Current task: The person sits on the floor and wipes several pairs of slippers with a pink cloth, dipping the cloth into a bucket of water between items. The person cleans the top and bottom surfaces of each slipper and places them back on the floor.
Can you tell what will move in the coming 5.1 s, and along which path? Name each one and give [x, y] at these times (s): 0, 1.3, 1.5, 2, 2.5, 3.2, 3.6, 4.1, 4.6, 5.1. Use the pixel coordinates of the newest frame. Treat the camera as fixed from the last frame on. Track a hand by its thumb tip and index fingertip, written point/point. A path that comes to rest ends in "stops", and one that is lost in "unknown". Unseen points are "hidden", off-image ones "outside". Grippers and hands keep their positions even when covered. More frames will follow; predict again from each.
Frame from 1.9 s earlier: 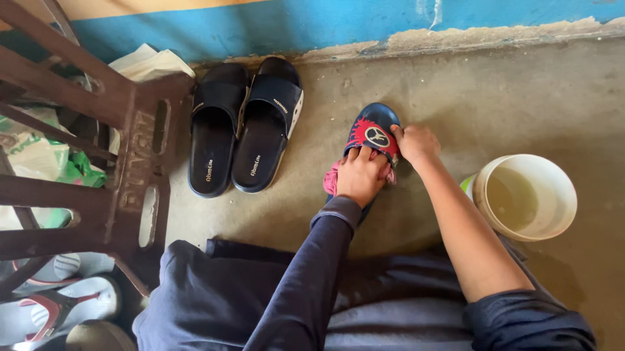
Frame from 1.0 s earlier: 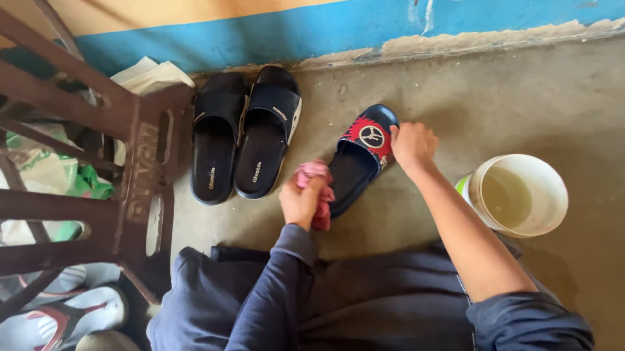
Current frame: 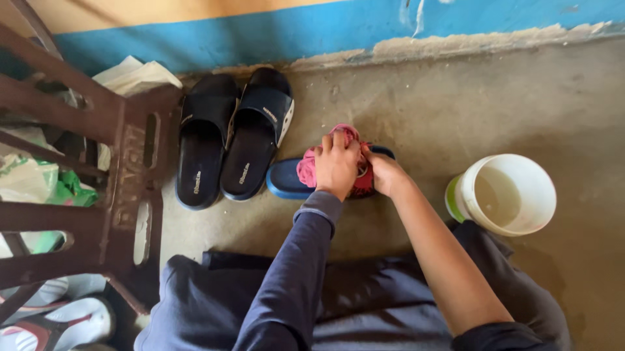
pink cloth: [327, 158] [334, 164] [335, 173] [342, 158] [338, 154] [335, 158] [339, 166] [350, 184] [353, 124] [332, 147]
left hand: [354, 156]/[353, 149] [341, 176]/[330, 153] [363, 185]/[367, 172] [364, 149]/[360, 139] [360, 142]/[351, 125] [359, 137]/[355, 129] [365, 171]/[361, 160] [367, 189]/[363, 181] [362, 129]/[364, 121] [345, 145]/[353, 146]

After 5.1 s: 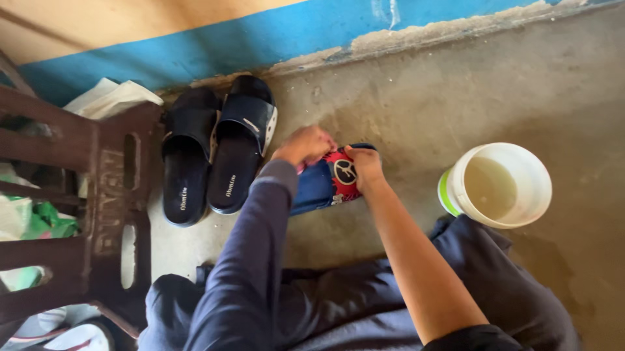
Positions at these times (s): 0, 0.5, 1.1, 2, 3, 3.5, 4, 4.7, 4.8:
pink cloth: [314, 151] [273, 185] [330, 145] [275, 198] [321, 173] [325, 175] [316, 135] [322, 176] [325, 182]
dark blue slipper with red strap: [322, 182] [317, 188] [331, 189] [318, 193] [295, 198] stops
left hand: [327, 148]/[336, 148] [288, 174]/[286, 172] [343, 132]/[341, 138] [290, 198]/[286, 190] [337, 186]/[327, 151] [343, 197]/[324, 160] [329, 139]/[309, 130] [334, 196]/[325, 167] [337, 210]/[328, 181]
right hand: [347, 148]/[346, 152] [342, 147]/[344, 151] [343, 155]/[336, 155] [336, 151]/[338, 156] [335, 159]/[322, 164] [352, 147]/[329, 156] [345, 154]/[330, 163] [336, 165]/[332, 164] [332, 167]/[329, 167]

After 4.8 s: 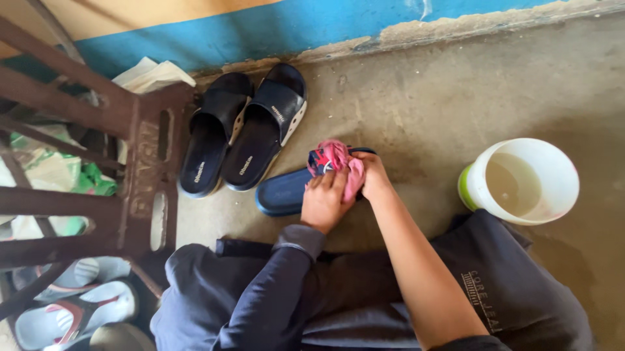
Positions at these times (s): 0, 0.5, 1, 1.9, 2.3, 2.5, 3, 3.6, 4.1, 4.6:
pink cloth: [342, 168] [305, 205] [283, 179] [305, 198] [292, 188] [301, 189] [300, 178] [276, 193] [298, 187] [296, 191]
left hand: [351, 195]/[346, 167] [324, 219]/[308, 211] [293, 179]/[279, 166] [301, 212]/[301, 198] [294, 197]/[292, 174] [310, 181]/[300, 163] [309, 196]/[315, 164] [275, 207]/[278, 191] [312, 198]/[308, 174] [310, 202]/[308, 182]

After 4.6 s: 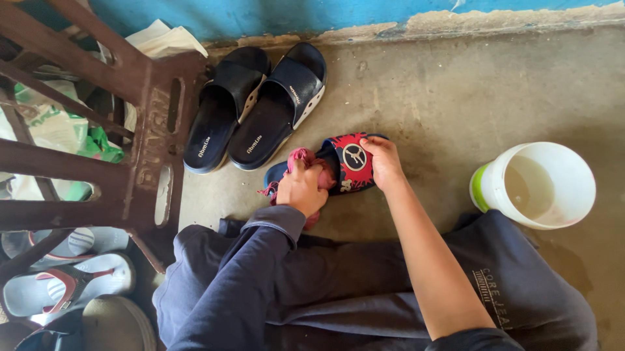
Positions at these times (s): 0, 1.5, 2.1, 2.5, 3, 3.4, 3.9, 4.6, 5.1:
pink cloth: [307, 177] [337, 129] [306, 187] [296, 234] [267, 164] [277, 160] [291, 153] [316, 172] [364, 208]
dark blue slipper with red strap: [328, 167] [341, 192] [340, 191] [341, 191] [323, 163] [353, 153] [355, 146] [358, 138] [360, 139]
left hand: [321, 189]/[320, 169] [336, 123]/[343, 109] [314, 177]/[318, 176] [303, 224]/[301, 219] [265, 159]/[260, 153] [272, 156]/[264, 141] [295, 140]/[286, 125] [344, 173]/[328, 154] [382, 197]/[373, 196]
right hand: [363, 140]/[362, 142] [334, 146]/[341, 150] [338, 142]/[343, 142] [340, 139]/[344, 142] [369, 121]/[369, 129] [414, 135]/[413, 141] [376, 152]/[373, 143] [377, 146]/[378, 141] [378, 147]/[378, 146]

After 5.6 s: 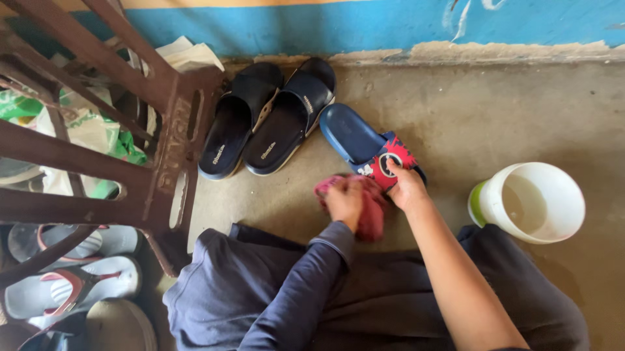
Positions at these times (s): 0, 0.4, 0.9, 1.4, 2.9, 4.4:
pink cloth: [355, 202] [314, 170] [309, 170] [308, 165] [317, 184] [319, 181]
dark blue slipper with red strap: [371, 151] [364, 157] [369, 166] [372, 186] [372, 201] [404, 141]
left hand: [356, 181]/[354, 180] [313, 160]/[308, 143] [292, 153]/[287, 141] [318, 152]/[327, 153] [329, 202]/[322, 176] [322, 189]/[320, 176]
right hand: [390, 159]/[387, 155] [383, 161]/[381, 159] [395, 147]/[395, 160] [389, 156]/[394, 168] [377, 197]/[374, 151] outside

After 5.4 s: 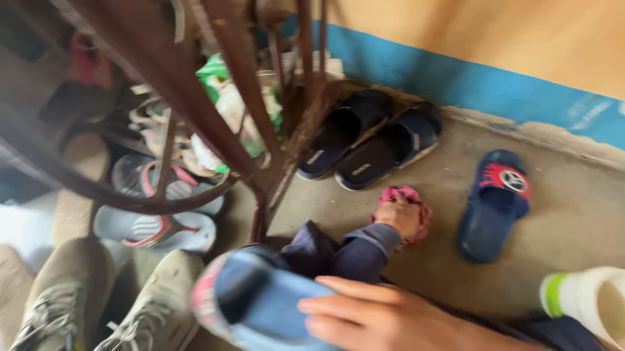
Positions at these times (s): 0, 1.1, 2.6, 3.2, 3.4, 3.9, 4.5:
pink cloth: [403, 213] [412, 185] [607, 300] outside outside outside outside
dusty blue slipper with red strap: [273, 304] [437, 228] [437, 229] [447, 233] stops
left hand: [413, 224]/[414, 212] [405, 189]/[407, 167] outside outside outside outside outside
right hand: [353, 341]/[324, 323] [421, 284]/[427, 267] [412, 272]/[418, 247] [498, 314]/[505, 283] outside outside outside

